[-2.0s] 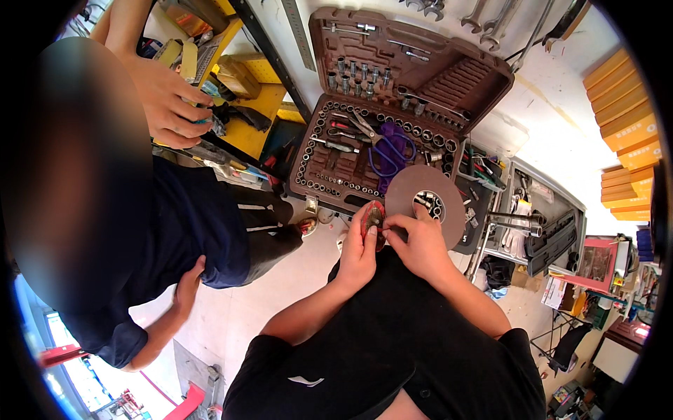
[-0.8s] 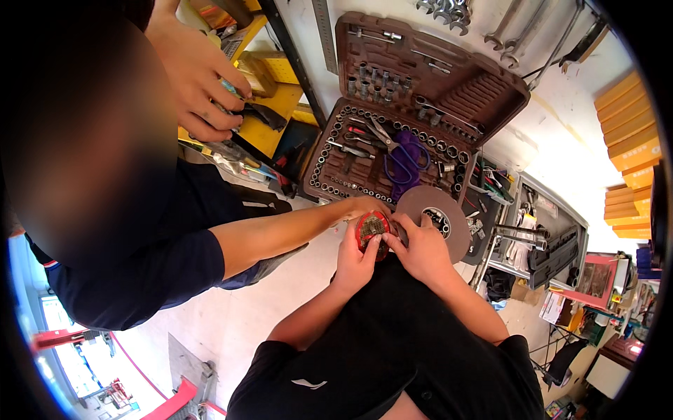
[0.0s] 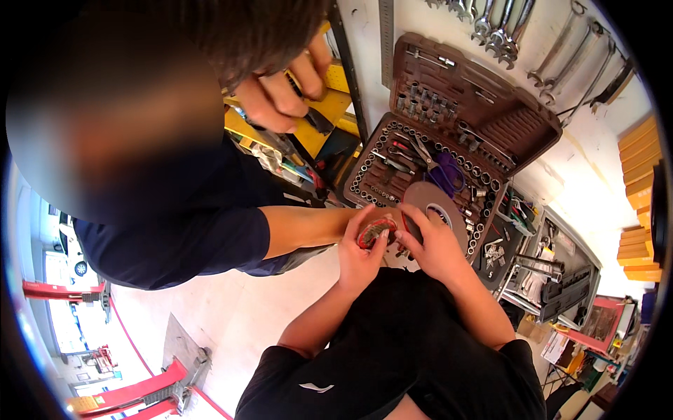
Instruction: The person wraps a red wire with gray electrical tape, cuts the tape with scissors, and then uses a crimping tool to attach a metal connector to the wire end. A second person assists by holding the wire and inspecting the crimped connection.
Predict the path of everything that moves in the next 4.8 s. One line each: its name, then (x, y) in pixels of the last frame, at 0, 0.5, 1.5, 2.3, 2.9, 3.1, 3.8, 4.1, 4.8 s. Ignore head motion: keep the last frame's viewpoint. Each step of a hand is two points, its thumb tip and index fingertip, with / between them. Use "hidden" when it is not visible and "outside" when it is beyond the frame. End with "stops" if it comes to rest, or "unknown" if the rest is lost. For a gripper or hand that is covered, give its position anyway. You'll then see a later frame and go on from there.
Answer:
gray tape roll with red edge: (435, 216) (416, 193) (374, 214) (375, 194) (383, 187) (388, 187) (392, 190) (386, 190) (394, 191)
oval metal emblem with red rim: (375, 233) (356, 224) (323, 245) (320, 229) (331, 204) (332, 208) (334, 210) (328, 209) (317, 207)
left hand: (386, 233)/(373, 209) (366, 217)/(361, 204) (331, 238)/(319, 231) (328, 222)/(318, 214) (336, 206)/(330, 196) (337, 203)/(331, 193) (340, 208)/(335, 197) (339, 218)/(335, 207) (349, 252)/(347, 240)
right hand: (400, 236)/(404, 205) (379, 218)/(390, 177) (351, 237)/(352, 199) (347, 221)/(353, 183) (352, 206)/(363, 170) (356, 205)/(370, 171) (358, 207)/(374, 173) stops

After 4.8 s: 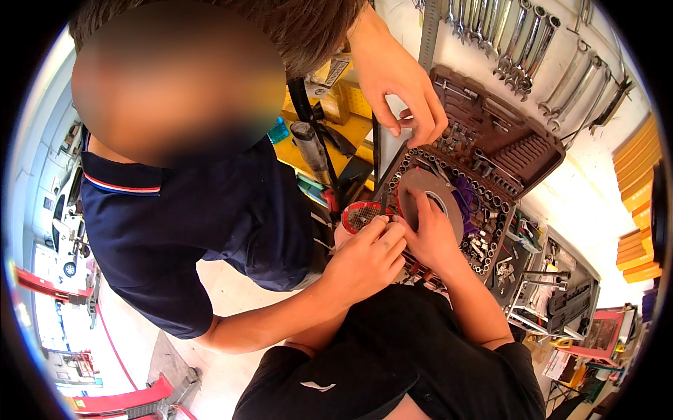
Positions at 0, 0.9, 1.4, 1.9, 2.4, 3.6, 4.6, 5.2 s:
gray tape roll with red edge: (430, 207) (449, 207) (470, 211) (475, 211) (466, 207) (470, 208) stops
oval metal emblem with red rim: (364, 217) (390, 205) (409, 203) (419, 203) (412, 199) (420, 197) (415, 196) (407, 188)
left hand: (394, 261)/(392, 250) (408, 258)/(409, 250) (403, 228)/(413, 218) (411, 247)/(416, 238) (414, 207)/(412, 201) (422, 220)/(422, 214) (417, 210)/(409, 207) (411, 180)/(417, 184)
right hand: (399, 219)/(414, 190) (417, 212)/(436, 187) (431, 209)/(459, 191) (433, 208)/(463, 188) (429, 206)/(456, 186) (439, 208)/(463, 189) (436, 208)/(461, 188) (444, 208)/(466, 190)

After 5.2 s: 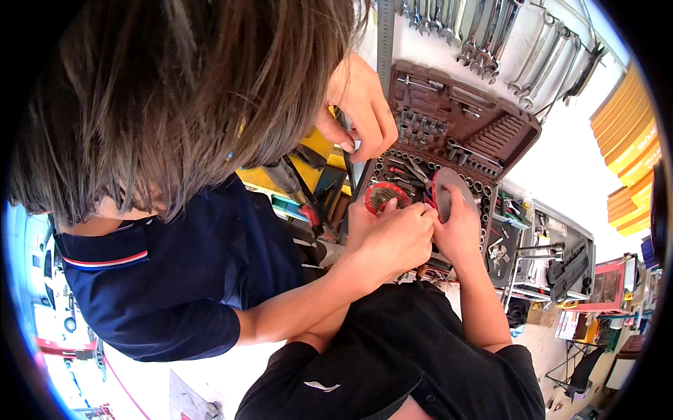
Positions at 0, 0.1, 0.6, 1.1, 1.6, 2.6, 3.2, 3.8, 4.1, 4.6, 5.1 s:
gray tape roll with red edge: (455, 202) (457, 200) (453, 207) (449, 212) (445, 218) (447, 264) (469, 284) (475, 282) (453, 259) (432, 233) (447, 228)
oval metal emblem with red rim: (387, 201) (383, 200) (383, 211) (394, 216) (380, 224) (384, 212) (384, 207) (384, 207) (384, 207) (388, 201) (420, 205)
left hand: (389, 189)/(396, 192) (384, 191)/(389, 190) (394, 212)/(390, 200) (386, 216)/(396, 204) (391, 220)/(386, 212) (385, 212)/(376, 201) (406, 226)/(398, 230) (434, 260)/(432, 259) (397, 250)/(394, 250) (395, 208)/(381, 191) (422, 217)/(410, 192)
right hand: (427, 209)/(447, 187) (432, 207)/(451, 185) (442, 213)/(456, 196) (437, 217)/(451, 202) (432, 226)/(447, 207) (439, 275)/(451, 260) (465, 298)/(473, 276) (485, 281)/(479, 268) (474, 245)/(467, 241) (459, 216)/(462, 214) (441, 216)/(441, 213)

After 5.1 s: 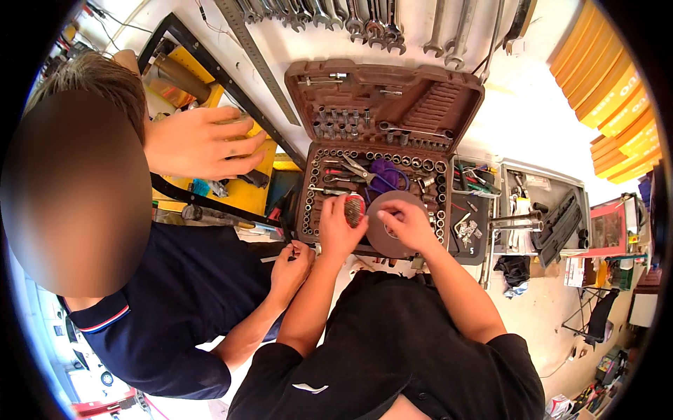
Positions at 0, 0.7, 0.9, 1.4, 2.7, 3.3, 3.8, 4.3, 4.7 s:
gray tape roll with red edge: (395, 223) (395, 223) (395, 223) (395, 223) (395, 222) (398, 221) (408, 230) (430, 223) (415, 224)
oval metal emblem with red rim: (354, 210) (390, 247) (394, 247) (316, 213) (326, 212) stops
small metal piece: hidden hidden hidden hidden (389, 228) (380, 226) (389, 236) (402, 247) (404, 242)
left hand: (364, 217)/(345, 195) (383, 237)/(385, 245) (384, 236)/(382, 241) (312, 208)/(312, 212) (382, 225)/(384, 224) (381, 229)/(385, 223) (389, 241)/(392, 231) (403, 251)/(406, 240) (403, 248)/(405, 236)
right hand: (382, 214)/(384, 209) (404, 226)/(403, 233) (414, 231)/(411, 235) (473, 235)/(478, 231) (416, 215)/(422, 213) (410, 232)/(421, 223) (409, 258)/(422, 244) (410, 259)/(424, 247) (417, 252)/(418, 241)

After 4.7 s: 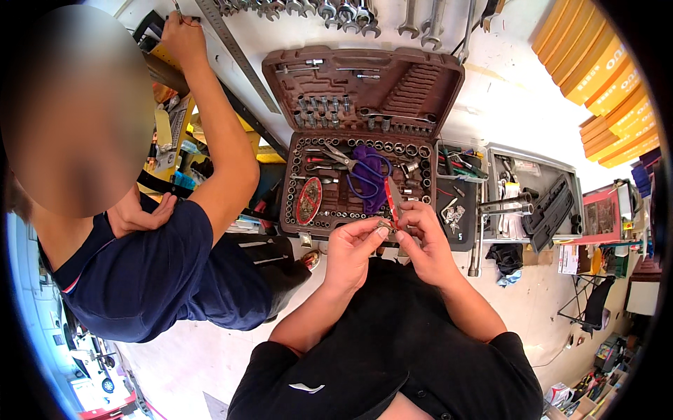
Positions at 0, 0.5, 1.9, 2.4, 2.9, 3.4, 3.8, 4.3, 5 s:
gray tape roll with red edge: (396, 207) (398, 207) (396, 209) (396, 211) (398, 212) (398, 213) (401, 211) (391, 202) (282, 217)
small metal piece: (386, 226) (379, 214) (390, 216) (389, 216) (385, 217) (383, 219) (387, 224) (369, 224) (279, 274)
left hand: (384, 231)/(386, 220) (372, 217)/(378, 206) (386, 225)/(387, 211) (384, 225)/(387, 214) (379, 224)/(382, 216) (376, 226)/(380, 217) (381, 227)/(383, 217) (366, 233)/(361, 227) (284, 272)/(272, 278)
right hand: (399, 235)/(401, 224) (401, 227)/(401, 218) (394, 222)/(396, 215) (393, 224)/(395, 217) (392, 225)/(394, 219) (390, 227)/(392, 221) (390, 226)/(393, 219) (378, 231)/(376, 210) (289, 266)/(263, 240)

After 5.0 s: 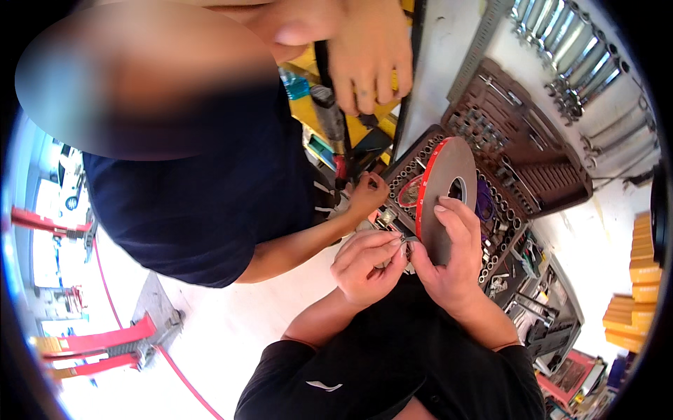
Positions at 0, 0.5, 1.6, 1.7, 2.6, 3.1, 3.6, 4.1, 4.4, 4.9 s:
gray tape roll with red edge: (448, 196) (428, 194) (423, 195) (423, 196) (431, 195) (441, 195) stops
small metal piece: (407, 240) (380, 243) (376, 231) (376, 232) (379, 231) (380, 230) (376, 229) (376, 229) (376, 230) (376, 223)
left hand: (402, 241)/(395, 239) (377, 245)/(368, 254) (373, 237)/(367, 234) (375, 238)/(370, 233) (374, 233)/(366, 229) (378, 235)/(372, 224) (374, 235)/(362, 211) (373, 237)/(359, 204) (373, 232)/(357, 206) (367, 224)/(363, 216)
right hand: (416, 239)/(437, 206) (395, 239)/(421, 210) (392, 229)/(421, 186) (392, 229)/(420, 186) (394, 229)/(425, 187) (398, 229)/(431, 195) (395, 229)/(429, 193) (394, 231)/(429, 194) (395, 231)/(430, 194) (409, 228)/(444, 188)

